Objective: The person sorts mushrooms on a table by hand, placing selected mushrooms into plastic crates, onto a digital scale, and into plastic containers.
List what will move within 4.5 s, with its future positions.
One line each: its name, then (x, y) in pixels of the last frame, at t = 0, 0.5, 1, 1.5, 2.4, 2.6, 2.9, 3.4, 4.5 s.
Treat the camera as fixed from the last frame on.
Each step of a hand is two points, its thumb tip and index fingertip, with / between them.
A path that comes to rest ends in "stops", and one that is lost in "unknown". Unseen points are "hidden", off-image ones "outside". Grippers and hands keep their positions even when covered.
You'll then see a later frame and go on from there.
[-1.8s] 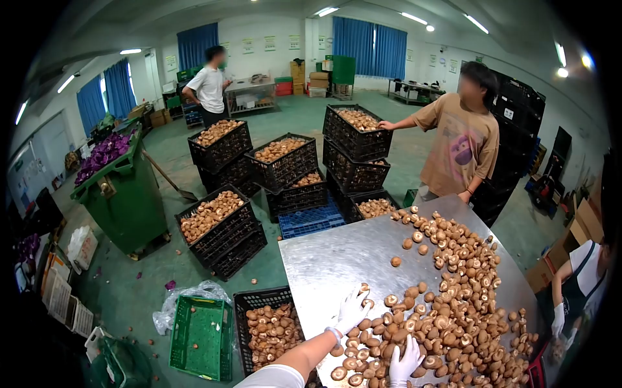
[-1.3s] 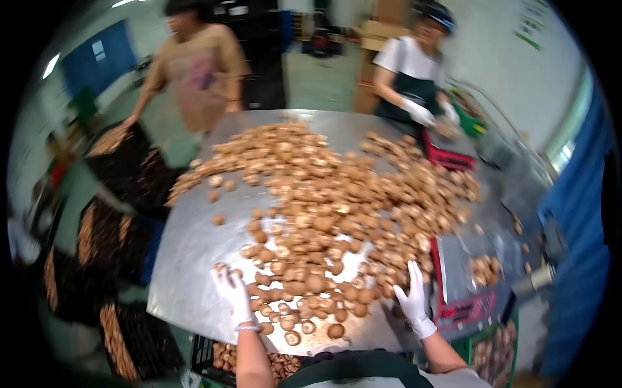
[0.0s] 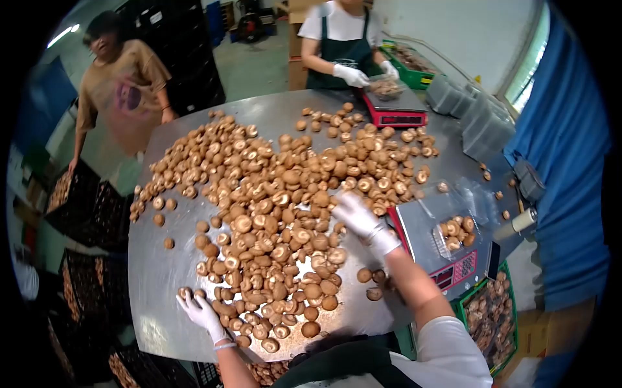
brown mushroom with pale underside: hidden hidden hidden (258, 309) (263, 346) (261, 349) (271, 343) (399, 282) hidden
large brown mushroom: hidden hidden hidden (284, 293) (281, 319) (308, 308) (416, 260) (464, 242) (464, 242)
left hand: (196, 297)/(186, 292) (197, 295)/(186, 290) (240, 301)/(224, 293) (260, 320)/(246, 297) (250, 352)/(263, 335) (247, 352)/(259, 339) (256, 348)/(264, 331) (399, 288)/(387, 272) (370, 334)/(364, 326)
right hand: (332, 210)/(335, 197) (343, 205)/(351, 187) (290, 287)/(291, 265) (289, 301)/(275, 283) (287, 316)/(272, 309) (317, 303)/(299, 298) (413, 269)/(420, 248) (496, 251)/(504, 239) (490, 227)/(491, 216)

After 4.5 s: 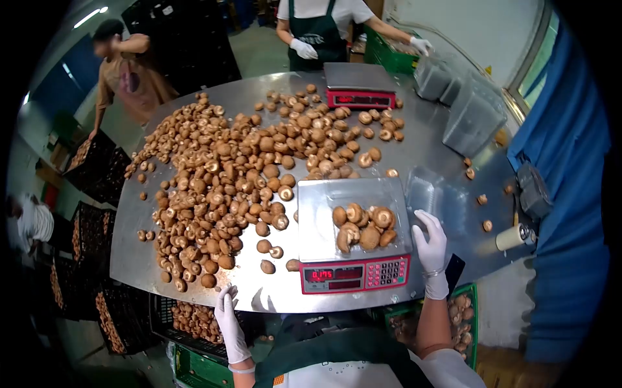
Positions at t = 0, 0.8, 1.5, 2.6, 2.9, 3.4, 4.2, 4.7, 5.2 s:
clear plastic clamshell full of mushrooms: (364, 228) (364, 229) (431, 260) hidden hidden hidden hidden hidden hidden
clear plastic clamshell container: (431, 197) (431, 197) (431, 197) (431, 197) (439, 195) (440, 198) (394, 224) (392, 217) (392, 217)
left hand: (225, 295)/(230, 287) (330, 249)/(332, 238) (382, 287)/(386, 280) (317, 289)/(325, 279) (264, 306)/(266, 296) (264, 297)/(268, 289) (239, 294)/(245, 284) (181, 302)/(187, 295) (169, 301)/(173, 296)
right hand: (416, 228)/(418, 213) (397, 221)/(401, 206) (467, 283)/(466, 275) (465, 248)/(469, 240) (404, 189)/(412, 190) (432, 202)/(436, 206) (365, 260)/(366, 241) (254, 282)/(255, 267) (234, 284)/(234, 271)

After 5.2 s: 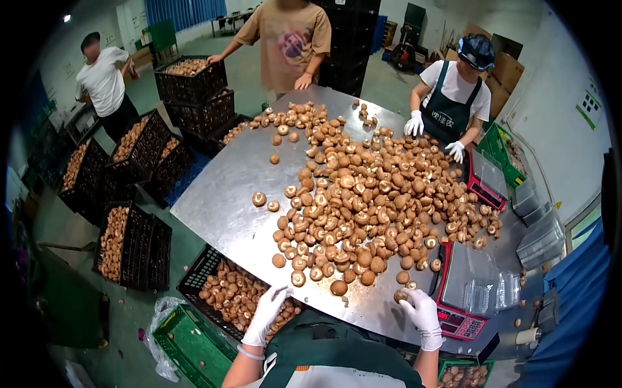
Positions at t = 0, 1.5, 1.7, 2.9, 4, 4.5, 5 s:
pair of brown mushrooms: hidden hidden hidden (348, 229) (331, 300) (332, 280) (339, 278)
left hand: (285, 292)/(288, 287) (300, 220)/(290, 206) (307, 209)/(301, 195) (273, 261)/(274, 265) (88, 123)/(92, 152) (87, 184)/(100, 196) (98, 216)/(112, 222)
right hand: (402, 303)/(406, 292) (346, 236)/(345, 224) (351, 211)/(351, 204) (355, 218)/(341, 210) (437, 78)/(422, 65) (360, 231)/(351, 214) (334, 276)/(328, 260)

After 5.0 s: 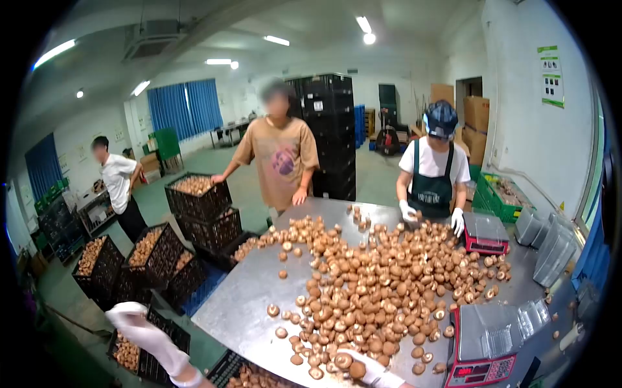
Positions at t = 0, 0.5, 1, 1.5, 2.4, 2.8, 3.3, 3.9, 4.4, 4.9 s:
pair of brown mushrooms: (350, 365) (444, 341) (476, 340) (500, 338) stops
handful of brown mushrooms: hidden hidden hidden hidden (348, 295) (348, 308) (356, 318) (343, 328) (329, 365) (490, 320)
round brown mushroom: hidden hidden hidden hidden hidden hidden (293, 311) (280, 309) (299, 368) hidden
left hand: (143, 316)/(153, 321) (279, 361)/(283, 360) (270, 359)/(280, 359) (314, 353)/(323, 354) (317, 310)/(318, 307) (325, 309)/(324, 307) (306, 316)/(305, 314) (272, 308)/(281, 306) (285, 361)/(298, 362) (271, 371)/(266, 361)
right hand: (344, 363)/(338, 352) (449, 336)/(448, 323) (489, 319)/(495, 309) (346, 333)/(345, 313) (346, 302)/(346, 295) (350, 305)/(345, 304) (364, 316)/(356, 314) (355, 325)/(341, 325) (335, 365)/(326, 359) (490, 318)/(495, 307)

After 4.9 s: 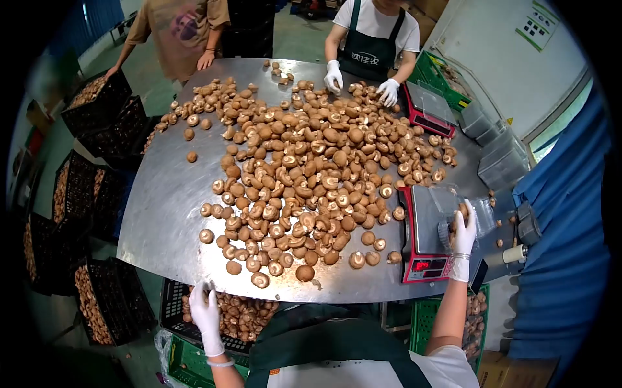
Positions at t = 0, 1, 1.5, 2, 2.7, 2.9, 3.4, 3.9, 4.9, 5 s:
pile of brown mushrooms: (303, 179) (303, 179) (303, 179) (303, 179) (299, 168) (300, 171) (294, 183) (311, 169) (299, 183) (297, 185)
handful of brown mushrooms: (459, 218) (453, 243) (453, 243) hidden hidden hidden hidden hidden hidden hidden
left hand: (212, 293)/(202, 283) (273, 246)/(283, 236) (227, 302)/(224, 292) (258, 294)/(255, 283) (284, 233)/(278, 214) (270, 218)/(261, 201) (197, 169)/(194, 169) (257, 146)/(259, 142) (272, 169)/(267, 162) (270, 180)/(258, 166)
right hand: (455, 214)/(459, 202) (368, 230)/(354, 228) (307, 242)/(301, 227) (426, 211)/(425, 201) (293, 230)/(293, 204) (303, 239)/(300, 213) (372, 162)/(380, 157) (364, 156)/(370, 151) (288, 180)/(288, 161) (292, 192)/(291, 168)

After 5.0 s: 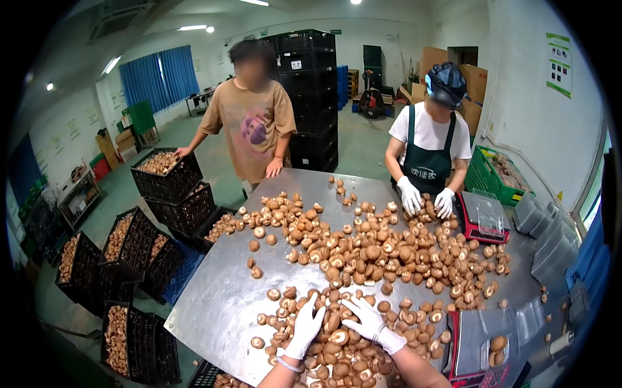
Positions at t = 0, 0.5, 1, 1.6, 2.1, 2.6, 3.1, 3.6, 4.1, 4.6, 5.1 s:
pile of brown mushrooms: (352, 306) (348, 315) (347, 322) (352, 309) (353, 297) (349, 280) (342, 274) (351, 297) (357, 313) stops
round brown mushroom: hidden hidden hidden hidden hidden hidden hidden hidden outside (329, 386) (320, 381)
left hand: (325, 310)/(316, 295) (318, 364)/(308, 347) outside/(297, 374) (328, 367)/(314, 344) (329, 340)/(318, 318) (324, 321)/(312, 300) (323, 319)/(311, 298) (319, 364)/(310, 346) outside/(336, 382) outside/(328, 377) (309, 380)/(320, 373)
right hand: (343, 323)/(346, 300) (347, 370)/(346, 350) outside/(347, 377) (343, 376)/(335, 361) (334, 345)/(332, 336) (337, 327)/(341, 322) (349, 329)/(347, 319) (387, 365)/(393, 347) (361, 387)/(363, 370) (374, 373)/(376, 363) (354, 365)/(352, 349)

